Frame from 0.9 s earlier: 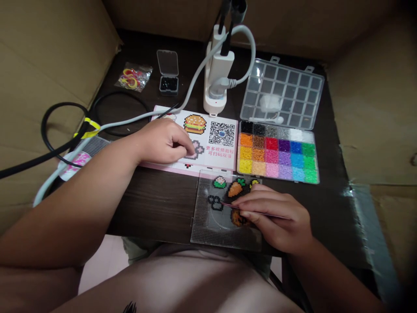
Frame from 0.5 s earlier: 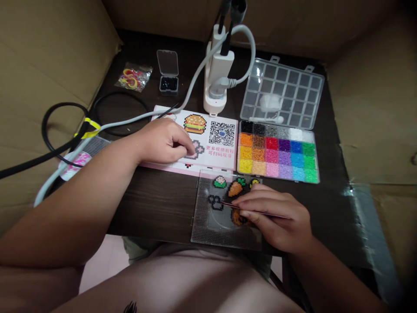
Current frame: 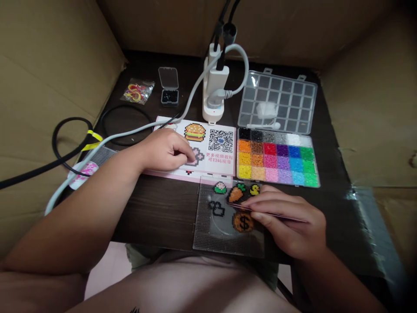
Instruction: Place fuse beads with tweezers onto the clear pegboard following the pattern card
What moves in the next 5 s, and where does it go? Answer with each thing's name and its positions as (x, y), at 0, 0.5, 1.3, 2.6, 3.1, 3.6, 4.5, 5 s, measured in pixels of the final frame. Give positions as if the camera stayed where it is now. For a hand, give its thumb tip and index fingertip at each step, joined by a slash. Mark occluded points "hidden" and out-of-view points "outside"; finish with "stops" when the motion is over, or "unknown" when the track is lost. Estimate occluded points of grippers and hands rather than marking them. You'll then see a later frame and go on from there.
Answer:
thin pink metal tweezers: (270, 214) (284, 211) (286, 208) (288, 207) (285, 210) (288, 205) (279, 213) (259, 218)
left hand: (184, 157)/(194, 165) (182, 155)/(194, 164) (183, 152)/(199, 157) stops
right hand: (252, 210)/(247, 211) (263, 204)/(260, 205) (266, 201)/(262, 202) (266, 201)/(265, 199) (265, 201)/(263, 200) (268, 198)/(263, 199) (258, 206)/(255, 207) (245, 215)/(236, 217)

